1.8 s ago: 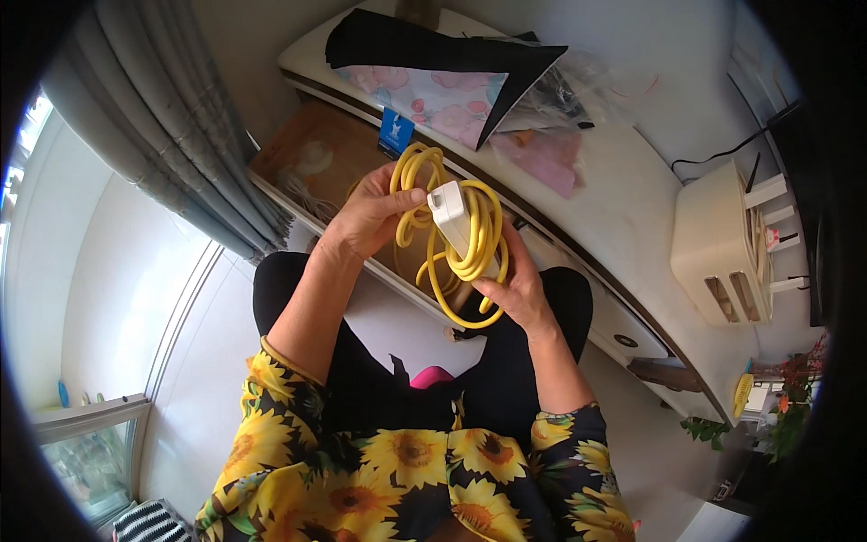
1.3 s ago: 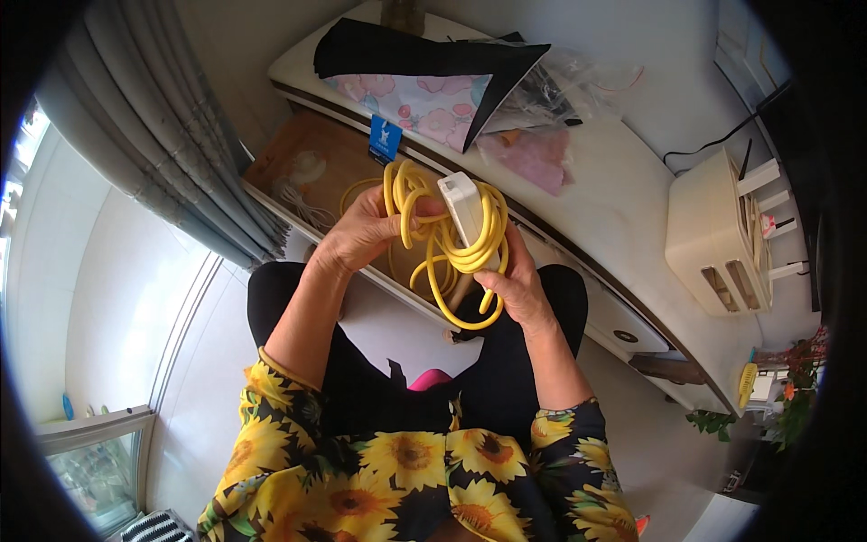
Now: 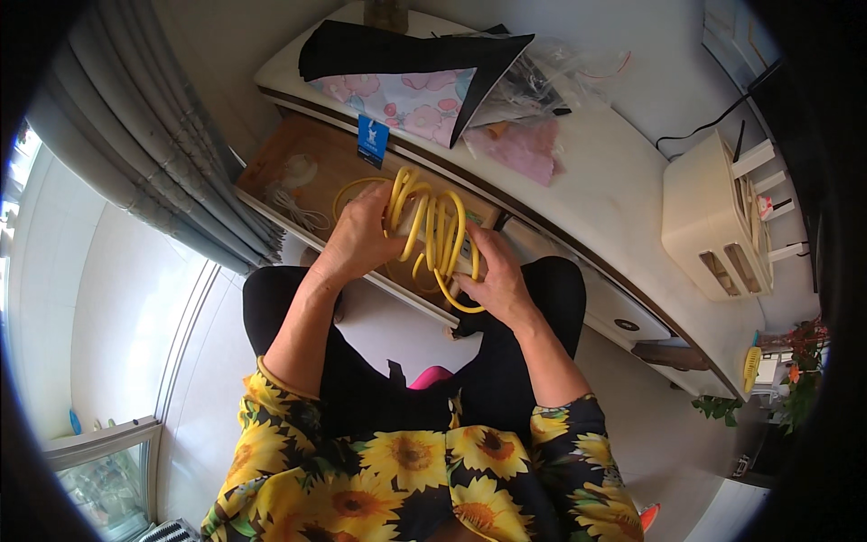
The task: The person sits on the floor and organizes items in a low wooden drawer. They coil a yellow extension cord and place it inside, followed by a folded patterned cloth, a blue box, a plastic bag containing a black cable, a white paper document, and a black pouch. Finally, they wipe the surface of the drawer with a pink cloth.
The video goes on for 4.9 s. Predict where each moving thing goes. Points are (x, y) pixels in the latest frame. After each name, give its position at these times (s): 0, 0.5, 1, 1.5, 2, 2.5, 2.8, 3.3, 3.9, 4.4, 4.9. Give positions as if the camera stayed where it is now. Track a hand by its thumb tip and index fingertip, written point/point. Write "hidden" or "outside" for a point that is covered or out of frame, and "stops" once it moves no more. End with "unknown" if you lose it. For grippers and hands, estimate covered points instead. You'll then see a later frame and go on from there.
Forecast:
white power strip with yellow cord: (433, 230) (436, 225) (448, 229) (444, 227) (446, 220) (434, 217) (423, 214) (389, 204) (370, 178) (338, 172) (368, 175)
left hand: (418, 238)/(407, 193) (411, 231)/(410, 193) (418, 235)/(431, 206) (413, 233)/(409, 215) (431, 239)/(405, 210) (413, 208)/(407, 182) (398, 201)/(408, 191) (360, 195)/(375, 177) (317, 173)/(345, 162) (308, 178)/(321, 153) (320, 175)/(344, 163)
right hand: (457, 274)/(466, 222) (460, 271)/(472, 214) (456, 269)/(475, 212) (450, 270)/(469, 213) (447, 261)/(472, 205) (436, 258)/(456, 202) (431, 248)/(440, 196) (429, 223)/(411, 160) (441, 172)/(432, 138) (397, 221)/(398, 164) (442, 177)/(440, 133)

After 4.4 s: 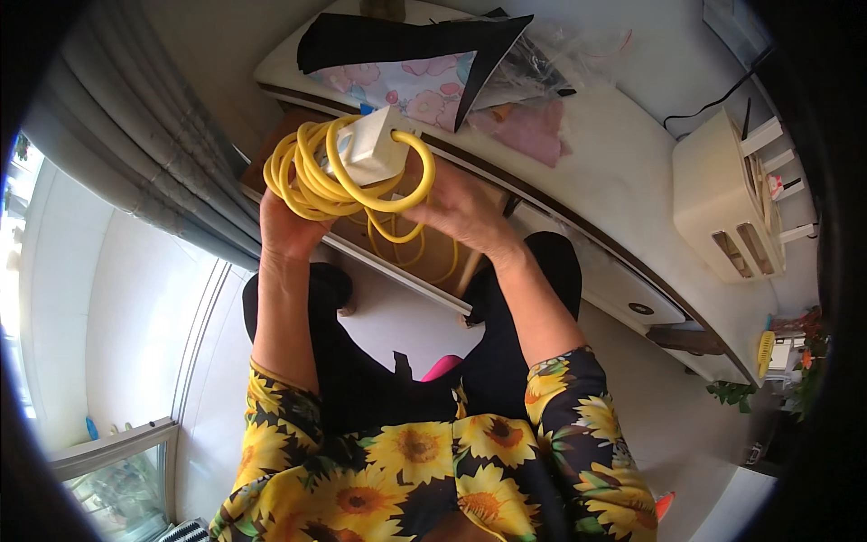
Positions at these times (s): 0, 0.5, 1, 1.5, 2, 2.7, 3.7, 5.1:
white power strip with yellow cord: (341, 163) (372, 164) (363, 172) (331, 162) (349, 208) (276, 138) (336, 149) (291, 146)
left hand: (311, 171)/(323, 145) (323, 167)/(347, 154) (303, 173)/(330, 156) (281, 171)/(300, 157) (309, 196)/(322, 169) (239, 171)/(253, 148) (283, 172)/(305, 149) (253, 176)/(270, 150)
right hand: (403, 209)/(401, 152) (446, 161)/(442, 118) (395, 232)/(390, 163) (412, 265)/(401, 248) (437, 225)/(432, 208) (377, 245)/(375, 247) (394, 193)/(391, 194) (378, 219)/(373, 216)

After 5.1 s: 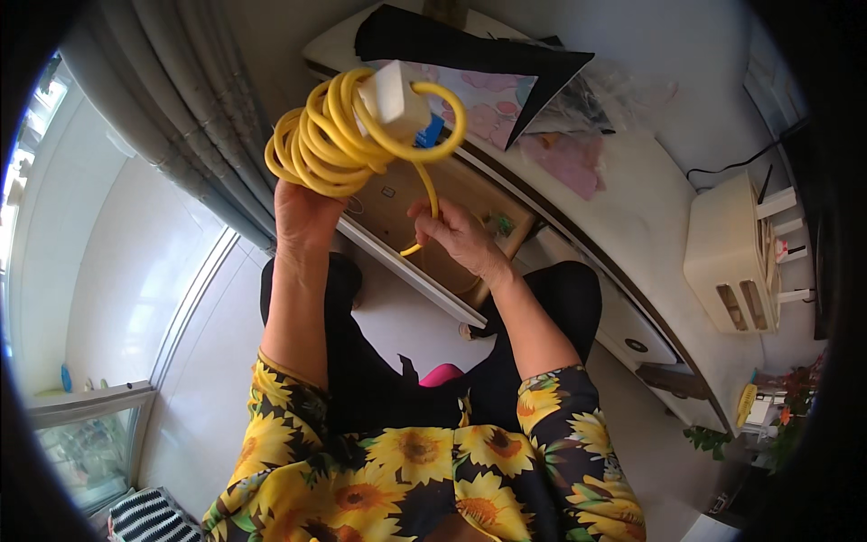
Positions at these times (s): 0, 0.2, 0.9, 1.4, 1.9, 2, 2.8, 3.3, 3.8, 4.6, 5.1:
white power strip with yellow cord: (345, 130) (342, 129) (363, 189) (390, 222) (335, 134) (336, 141) (340, 201) (309, 112) (400, 172) (408, 248) (410, 252)
left hand: (301, 152)/(322, 129) (299, 147)/(309, 128) (338, 185)/(333, 153) (338, 184)/(360, 158) (293, 149)/(297, 135) (295, 151)/(292, 136) (253, 166)/(297, 131) (257, 148)/(278, 111) (359, 163)/(352, 138) (356, 180)/(386, 180) (361, 187)/(397, 181)
right hand: (418, 220)/(412, 216) (400, 239)/(393, 227) (429, 233)/(430, 220) (448, 191)/(446, 179) (392, 264)/(394, 254) (397, 256)/(405, 246) (394, 124)/(402, 133) (379, 279)/(372, 277) (427, 323)/(436, 307) (474, 193)/(463, 179) (465, 189)/(450, 184)

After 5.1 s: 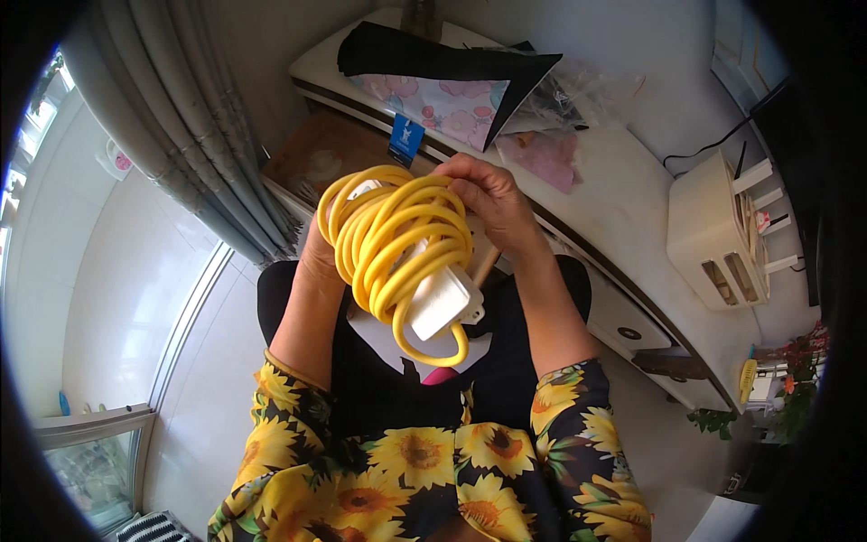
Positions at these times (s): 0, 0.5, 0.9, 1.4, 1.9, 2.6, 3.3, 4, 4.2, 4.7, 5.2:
white power strip with yellow cord: (400, 248) (398, 261) (405, 234) (420, 216) (424, 238) (422, 228) (425, 233) (420, 243) (422, 248) (425, 252) (432, 252)
left hand: (351, 190)/(384, 183) (355, 187)/(391, 189) (356, 182)/(385, 177) (373, 188)/(395, 174) (394, 204)/(406, 189) (383, 187)/(395, 189) (407, 212)/(390, 197) (408, 233)/(390, 206) (405, 238)/(391, 210) (409, 243)/(397, 213) (415, 237)/(412, 216)
right hand: (447, 186)/(432, 183) (438, 195)/(419, 186) (448, 205)/(430, 188) (477, 208)/(445, 202) (471, 244)/(441, 203) (456, 230)/(439, 205) (441, 233)/(437, 211) (435, 250)/(432, 222) (433, 254)/(430, 223) (438, 265)/(434, 228) (457, 263)/(456, 223)

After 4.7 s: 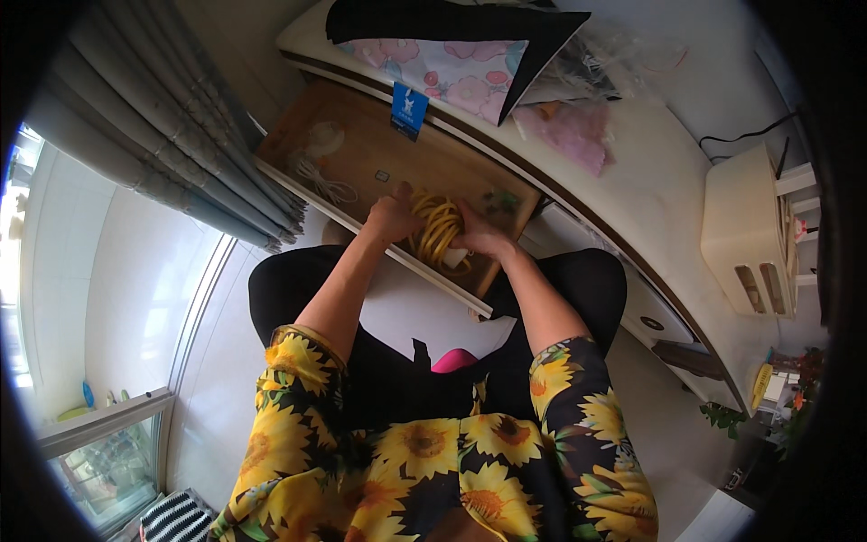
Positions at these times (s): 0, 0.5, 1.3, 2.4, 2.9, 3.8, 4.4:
pink floral cloth with black lining: (452, 51) (452, 51) (452, 51) (452, 51) (444, 45) (464, 89) (436, 96)
left hand: (420, 221)/(407, 188) (425, 216)/(423, 192) (416, 215)/(425, 187) (394, 124)/(397, 113) (376, 75)/(367, 69) (358, 118)/(373, 82) (279, 101)/(285, 93)
right hand: (452, 245)/(448, 204) (473, 243)/(472, 198) (478, 231)/(469, 203) (503, 121)/(522, 87) (497, 104)/(514, 78) (578, 120)/(569, 106) (566, 123)/(564, 112)

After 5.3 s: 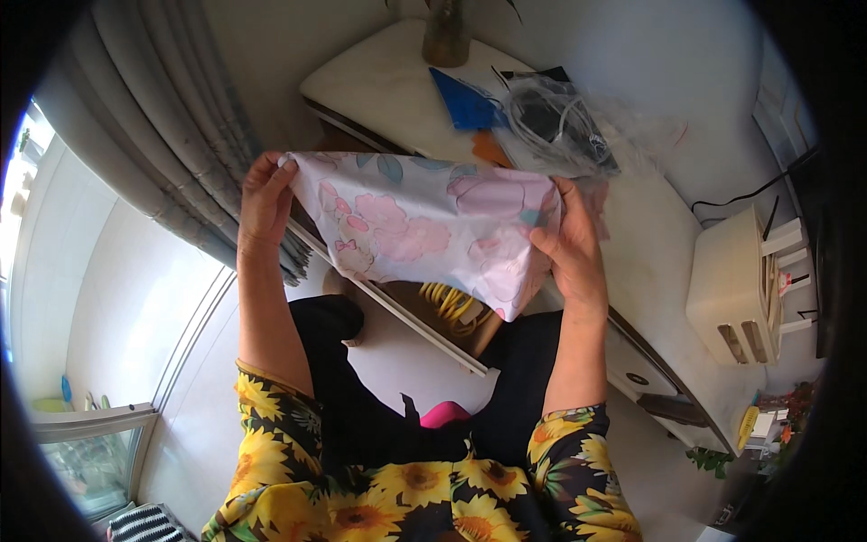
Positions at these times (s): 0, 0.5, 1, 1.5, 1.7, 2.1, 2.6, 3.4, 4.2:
pink floral cloth with black lining: (425, 224) (433, 226) (421, 201) (379, 269) (378, 274) (382, 269) (411, 276) (436, 278) (465, 261)
left hand: (289, 165)/(287, 157) (307, 174)/(309, 143) (308, 171)/(311, 162) (323, 168)/(332, 166) (348, 183)/(346, 159) (343, 198)/(348, 146) (364, 216)/(373, 160) (406, 229)/(424, 187) (408, 254)/(403, 239)
right hand: (538, 224)/(539, 179) (535, 231)/(539, 176) (526, 233)/(531, 227) (442, 321)/(444, 316) (421, 331)/(415, 329) (463, 287)/(459, 286) (475, 288)/(461, 286) (452, 262)/(440, 257) (506, 226)/(502, 215)

